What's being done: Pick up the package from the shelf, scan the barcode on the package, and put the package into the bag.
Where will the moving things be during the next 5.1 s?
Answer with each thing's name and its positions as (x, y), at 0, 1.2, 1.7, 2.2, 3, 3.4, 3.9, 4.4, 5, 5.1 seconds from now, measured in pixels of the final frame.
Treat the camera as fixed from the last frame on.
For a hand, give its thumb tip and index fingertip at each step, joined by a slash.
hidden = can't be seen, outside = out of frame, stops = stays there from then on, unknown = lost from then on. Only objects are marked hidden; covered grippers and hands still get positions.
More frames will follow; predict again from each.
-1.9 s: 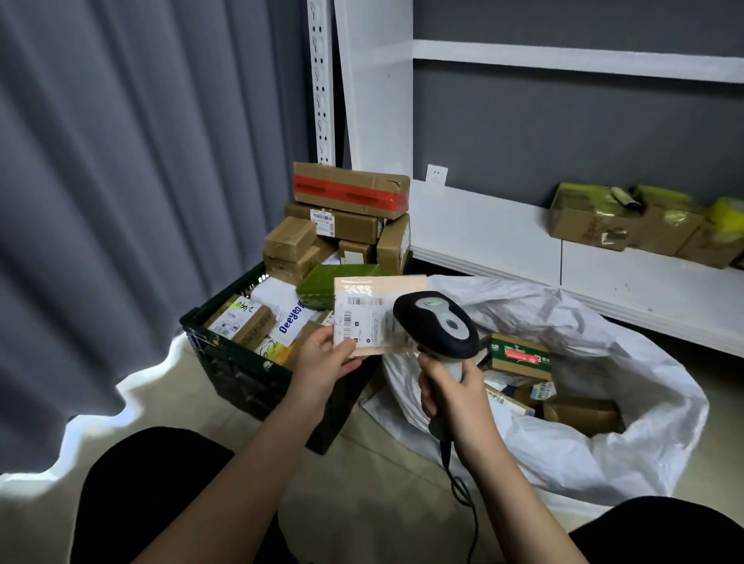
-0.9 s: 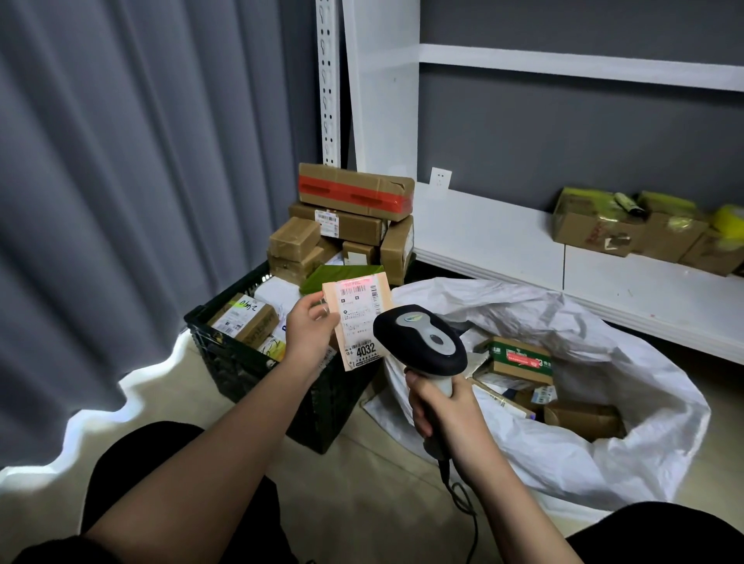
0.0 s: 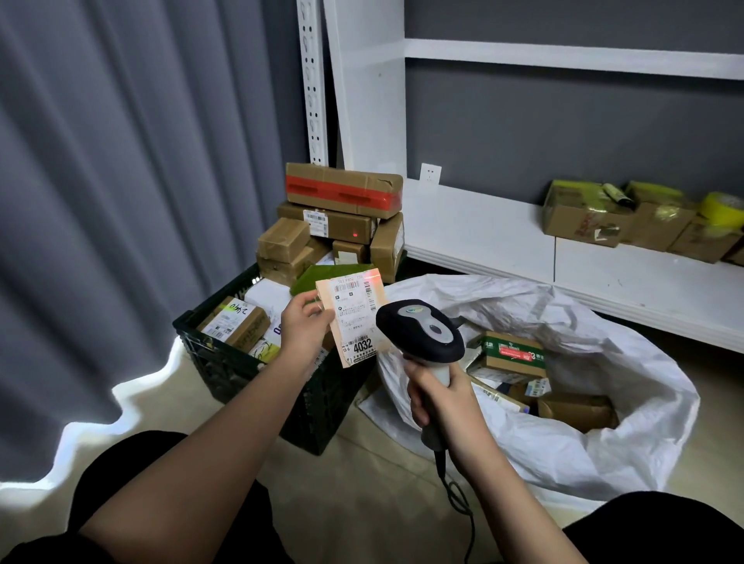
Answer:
handheld barcode scanner: (424, 343) (512, 330) (348, 320) (351, 324) (447, 327) (504, 325) (428, 323) (420, 330) (494, 318) (534, 318)
peach envelope marked 4032: (355, 316) (530, 399) stops
flat brown box with small blue-white label: (305, 345) (305, 345) (305, 345) (309, 351) (362, 343) (406, 325) (342, 267) (340, 266) (401, 300) (435, 313)
left hand: (330, 310)/(321, 294) (376, 331)/(382, 330) (291, 355)/(278, 330) (303, 348)/(284, 338) (348, 315)/(353, 304) (372, 354)/(361, 343) (327, 296)/(307, 294) (318, 295)/(301, 290) (378, 306)/(361, 307) (417, 315)/(401, 316)
right hand: (405, 364)/(411, 373) (493, 336)/(497, 342) (335, 330)/(342, 334) (339, 333)/(344, 338) (410, 330)/(430, 326) (464, 322)/(486, 315) (409, 338)/(420, 355) (407, 348)/(424, 365) (471, 325)/(474, 331) (511, 325)/(517, 328)

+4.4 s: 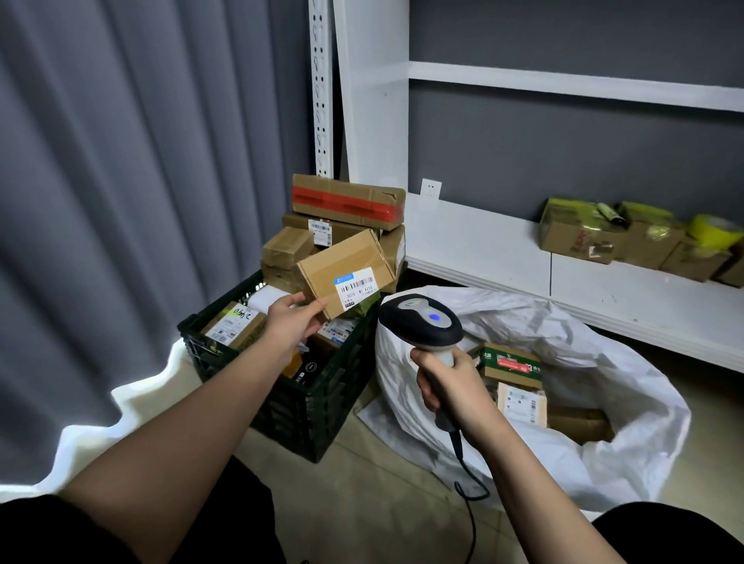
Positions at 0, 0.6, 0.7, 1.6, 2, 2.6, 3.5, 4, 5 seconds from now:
handheld barcode scanner: (424, 334) (494, 324) (532, 326) (681, 358) (619, 348) (363, 315) (344, 312) (344, 313) (488, 316)
flat brown box with small blue-white label: (346, 273) (404, 307) (437, 320) (556, 382) (564, 396) stops
brown box marked 2490: (235, 327) (235, 327) (235, 327) (235, 327) (235, 327) (242, 326) (255, 336) (259, 336) (416, 293)
left hand: (325, 300)/(308, 295) (383, 312)/(365, 313) (419, 321)/(404, 323) (575, 375)/(568, 394) (491, 352)/(494, 358) (249, 340)/(218, 324) (267, 330)/(227, 306) (268, 324)/(229, 294) (401, 310)/(352, 298)
right hand: (411, 350)/(428, 367) (473, 331)/(475, 337) (510, 332)/(516, 336) (655, 352)/(660, 362) (599, 348)/(605, 355) (348, 322)/(354, 330) (329, 318)/(339, 328) (329, 319)/(340, 331) (442, 302)/(464, 307)

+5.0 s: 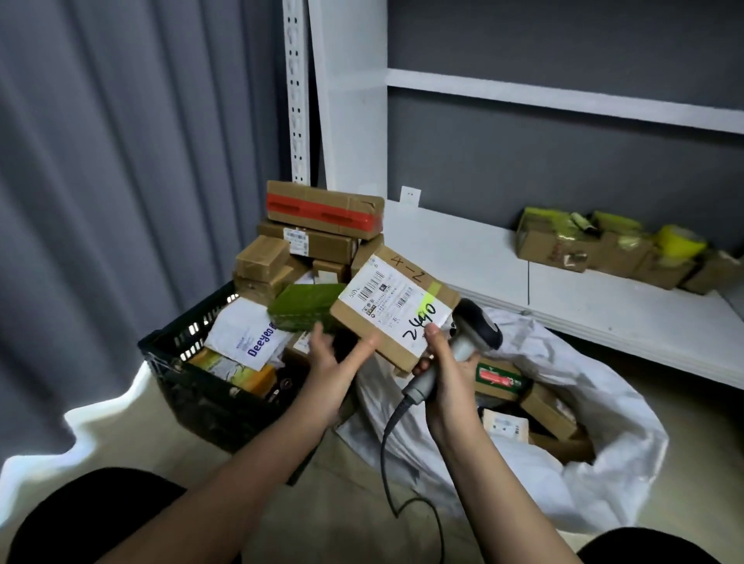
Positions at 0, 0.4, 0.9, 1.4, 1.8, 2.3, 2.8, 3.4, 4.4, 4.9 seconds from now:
handheld barcode scanner: (470, 335) (466, 336) (430, 357) (416, 358) (417, 360) (554, 351) (606, 368) (570, 365) (368, 307) (372, 311)
brown box marked 2490: (395, 307) (370, 299) (331, 323) (333, 322) (338, 319) (440, 342) (456, 345) (432, 372) (418, 370) (418, 370)
left hand: (379, 332)/(328, 316) (369, 341)/(345, 329) (321, 349)/(291, 331) (320, 347)/(300, 333) (325, 344)/(306, 332) (424, 342)/(395, 326) (451, 356)/(441, 321) (432, 357)/(431, 335) (309, 338)/(304, 288) (331, 331)/(331, 281)
right hand: (422, 321)/(445, 324) (429, 334)/(441, 330) (407, 378)/(422, 398) (392, 379)/(411, 401) (392, 378)/(412, 397) (530, 357)/(540, 362) (582, 367)/(587, 372) (552, 366)/(554, 370) (354, 314)/(360, 317) (359, 317)/(365, 318)

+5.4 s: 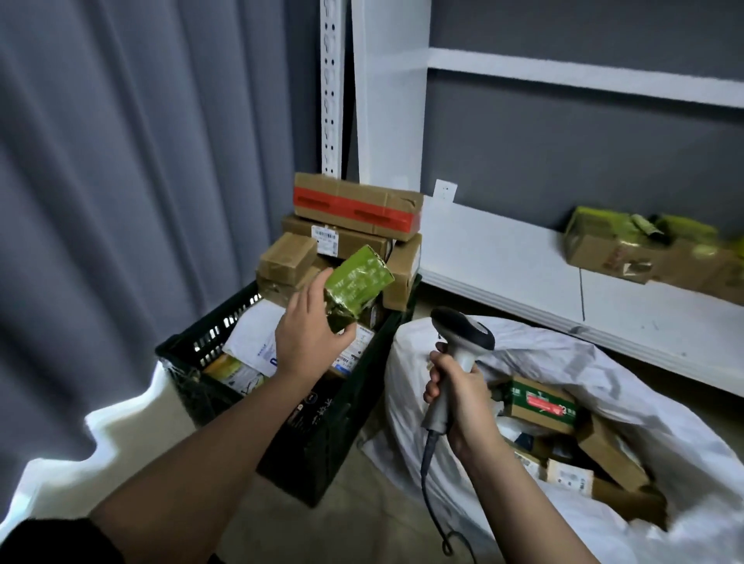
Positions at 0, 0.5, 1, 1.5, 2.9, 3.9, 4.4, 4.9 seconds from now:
handheld barcode scanner: (463, 342) (547, 389) (566, 410) (555, 393) (688, 397) (701, 422) (526, 353) (371, 333)
green wrapped box marked 5-2: (356, 285) (400, 304) (431, 305) (379, 307) (461, 381) (579, 448) stops
white Deeyeo mailer: (256, 336) (256, 336) (256, 336) (256, 336) (256, 336) (256, 336) (256, 336) (273, 338)
left hand: (356, 319)/(327, 266) (359, 320)/(329, 306) (441, 372)/(416, 351) (383, 348)/(359, 323) (458, 370)/(450, 387) (548, 412)/(555, 424) (362, 363)/(348, 352) (279, 374)/(256, 337)
right hand: (430, 353)/(433, 351) (499, 377)/(505, 381) (518, 389)/(516, 381) (516, 399)/(527, 409) (656, 400)/(665, 406) (673, 423)/(687, 432) (502, 363)/(510, 373) (357, 342)/(365, 347)

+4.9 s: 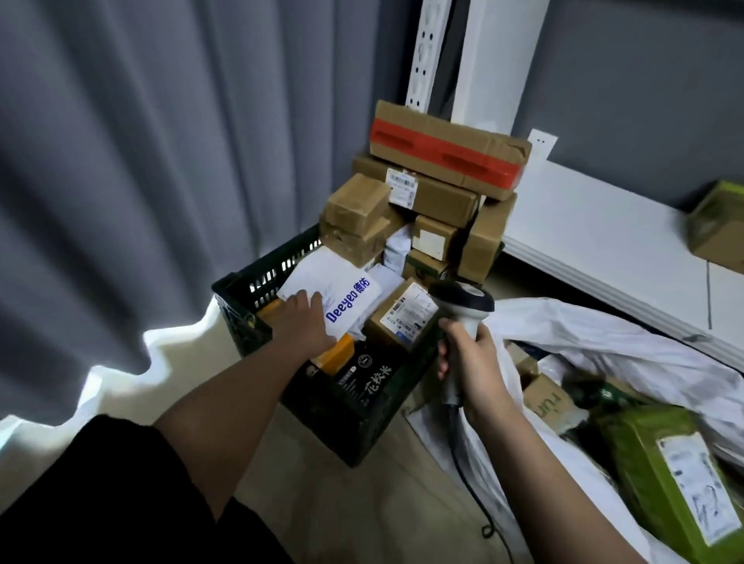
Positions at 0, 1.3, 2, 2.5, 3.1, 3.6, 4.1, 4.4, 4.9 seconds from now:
handheld barcode scanner: (462, 312) (474, 336) outside outside outside outside outside outside outside
white Deeyeo mailer: (330, 291) (349, 282) (534, 324) (502, 292) (473, 294) (473, 271) (478, 276) (524, 317) (625, 384)
left hand: (338, 334)/(316, 290) (312, 324)/(321, 294) (492, 365)/(511, 353) (446, 312)/(468, 310) (439, 312)/(443, 319) (436, 289)/(443, 294) (446, 292)/(451, 293) (507, 313)/(505, 317) (575, 412)/(628, 389)
right hand: (441, 320)/(452, 328) (434, 353)/(445, 359) (685, 435)/(738, 425) outside (700, 519)/(693, 527) (695, 534)/(709, 556) (718, 521)/(697, 520) outside outside

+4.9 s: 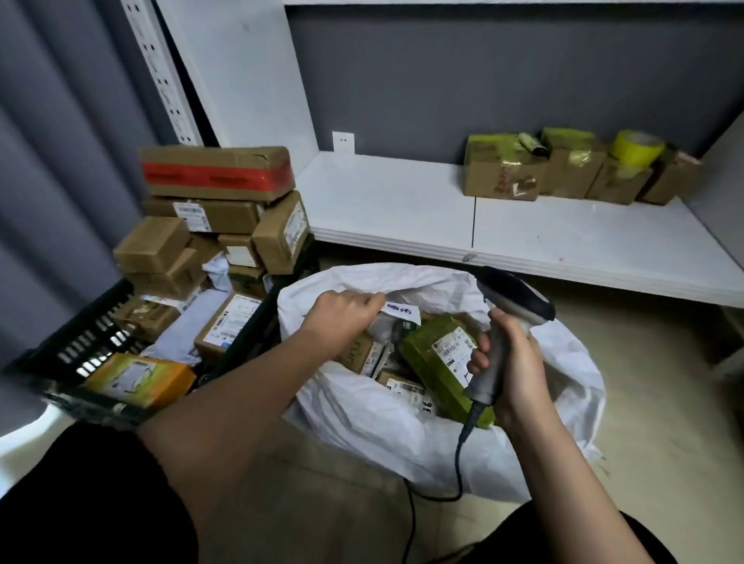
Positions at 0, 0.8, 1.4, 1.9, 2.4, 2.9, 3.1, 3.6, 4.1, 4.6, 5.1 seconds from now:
handheld barcode scanner: (511, 309) (470, 294) (240, 299) (254, 310) (271, 315) (282, 277) (289, 276) (344, 305) (319, 299) (203, 307) (239, 294)
brown box marked 3-1: (230, 323) (230, 323) (230, 323) (230, 323) (224, 308) (173, 300) (182, 306) (234, 268) (179, 263) (150, 278) (178, 281)
left hand: (328, 346)/(354, 313) (366, 312)/(370, 301) (163, 361)/(147, 333) (231, 358)/(219, 317) (235, 339)/(209, 305) (150, 362)/(137, 284) (134, 388)/(131, 281) (182, 352)/(191, 310) (167, 299)/(141, 270) (135, 307)/(94, 267) (158, 307)/(128, 276)
right hand: (486, 309)/(490, 318) (452, 299)/(455, 306) (222, 310)/(233, 319) (241, 319)/(247, 327) (259, 326)/(264, 330) (237, 285)/(264, 280) (222, 277)/(271, 280) (286, 281)/(319, 285) (278, 309)/(294, 313) (168, 342)/(211, 352) (211, 327)/(235, 338)

